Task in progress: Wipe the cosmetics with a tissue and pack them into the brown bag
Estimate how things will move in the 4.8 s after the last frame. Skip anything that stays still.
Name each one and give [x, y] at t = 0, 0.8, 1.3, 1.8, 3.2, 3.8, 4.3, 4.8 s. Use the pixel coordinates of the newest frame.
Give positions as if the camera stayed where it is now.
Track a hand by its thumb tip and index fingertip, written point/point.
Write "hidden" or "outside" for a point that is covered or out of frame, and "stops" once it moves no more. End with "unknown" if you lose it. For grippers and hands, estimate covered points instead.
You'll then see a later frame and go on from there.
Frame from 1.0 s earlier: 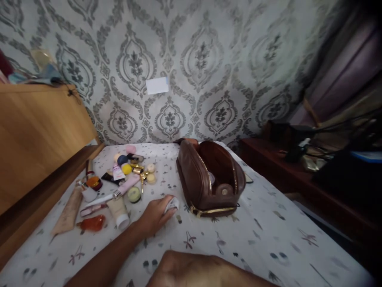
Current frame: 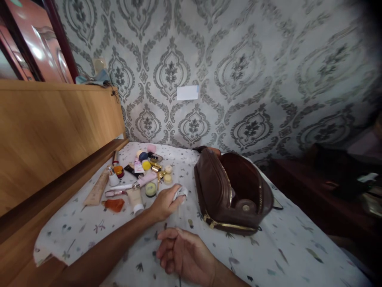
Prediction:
white tissue: [181, 192] hidden hidden hidden hidden [182, 223] [177, 220] [165, 195]
cream jar with navy lid: [143, 156] [143, 156] [143, 156] [141, 156] [183, 234] [192, 230] [187, 220] [176, 210]
left hand: [184, 195]/[182, 194] [159, 156]/[155, 153] unknown
right hand: [174, 227]/[159, 238] [182, 219]/[169, 224] [181, 219]/[170, 222] [181, 219]/[170, 222] [183, 205]/[171, 207] [187, 204]/[173, 214] [187, 205]/[176, 211] [183, 206]/[171, 208]

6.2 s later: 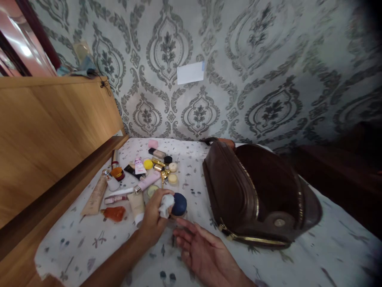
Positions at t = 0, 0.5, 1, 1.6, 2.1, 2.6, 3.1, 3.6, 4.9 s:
white tissue: [167, 206] [151, 158] hidden hidden hidden hidden hidden [168, 224] hidden
foundation bottle with black cap: [157, 153] [157, 153] [157, 153] [161, 154] [159, 148] [179, 239] [192, 239] stops
left hand: [170, 203]/[174, 195] [159, 154]/[156, 164] [159, 153]/[159, 152] [158, 155]/[156, 150] [157, 152]/[154, 148] [153, 227]/[172, 226] [189, 223]/[192, 219] [177, 215]/[184, 220] [177, 219]/[181, 218]
right hand: [194, 224]/[179, 220] [199, 228]/[182, 227] [201, 228]/[183, 228] [202, 226]/[186, 227] [201, 227]/[185, 226] [200, 251]/[177, 224] [203, 240]/[183, 228] [195, 241]/[182, 232] [198, 243]/[179, 231]

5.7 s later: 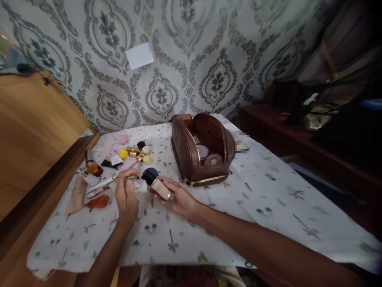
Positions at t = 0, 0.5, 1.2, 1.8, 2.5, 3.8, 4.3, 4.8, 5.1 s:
white tissue: [138, 184] [155, 187] [151, 185] [163, 193] [151, 194] [158, 196] [159, 190] [155, 202] [149, 197]
foundation bottle with black cap: [159, 187] [164, 191] [161, 192] [163, 181] [161, 188] [162, 186] [163, 187] [160, 187] [164, 194]
left hand: [131, 177]/[138, 173] [150, 181]/[158, 175] [145, 179]/[152, 171] [163, 191]/[153, 171] [155, 193]/[144, 173] [162, 196]/[149, 176] [165, 191]/[155, 169] [163, 203]/[153, 180] [156, 196]/[149, 178]
right hand: [162, 178]/[156, 178] [163, 181]/[159, 182] [161, 186]/[157, 179] [163, 181]/[162, 176] [162, 183]/[161, 177] [165, 181]/[163, 170] [163, 186]/[161, 178] [164, 182]/[161, 176] [161, 187]/[160, 179]

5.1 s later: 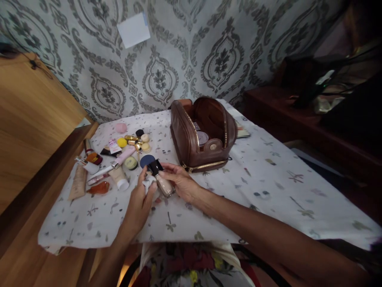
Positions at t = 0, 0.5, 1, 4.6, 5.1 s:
white tissue: [147, 183] [153, 175] [155, 186] hidden hidden
foundation bottle with black cap: [162, 179] [161, 179] [161, 175] [196, 113] [195, 110]
left hand: [153, 181]/[147, 165] [159, 177]/[148, 161] [162, 184]/[153, 169] unknown
right hand: [158, 173]/[158, 165] [157, 177]/[159, 169] [161, 169]/[163, 165] [197, 92]/[191, 92] [209, 86]/[201, 90]

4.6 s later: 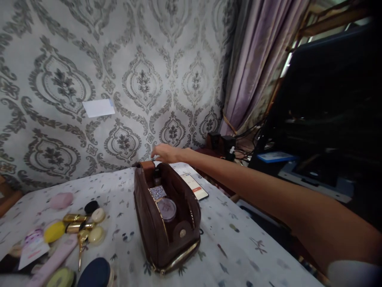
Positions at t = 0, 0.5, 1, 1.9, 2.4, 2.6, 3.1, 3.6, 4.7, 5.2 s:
white tissue: hidden hidden outside outside outside outside hidden hidden [64, 279] hidden
pink round jar: [61, 201] [61, 201] [61, 201] [61, 201] [61, 201] [61, 201] [61, 201] [62, 199] [92, 252] outside
right hand: [156, 160]/[151, 159] [165, 163]/[159, 165] outside outside outside outside outside outside outside unknown

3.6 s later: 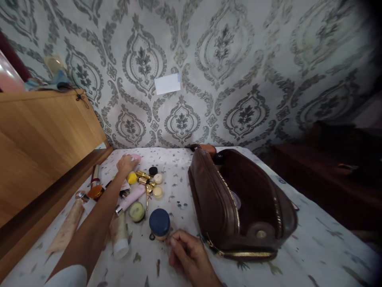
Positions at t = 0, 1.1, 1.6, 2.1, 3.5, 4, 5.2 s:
white tissue: hidden [151, 215] outside [96, 271] [176, 253] [162, 238] [166, 245]
pink round jar: [135, 159] [168, 207] outside [124, 242] [188, 255] [181, 249] [183, 242]
orange translucent bottle: [92, 241] [92, 241] [79, 250] [91, 241] stops
left hand: [138, 159]/[132, 160] [144, 212]/[160, 199] outside [117, 255]/[118, 225] [178, 242]/[186, 225] [156, 226]/[172, 213] [168, 243]/[174, 220]
right hand: [170, 237]/[168, 252] outside [57, 283]/[52, 285] [117, 277]/[114, 264] [170, 273]/[178, 233] [169, 278]/[177, 227] [175, 262]/[184, 223]

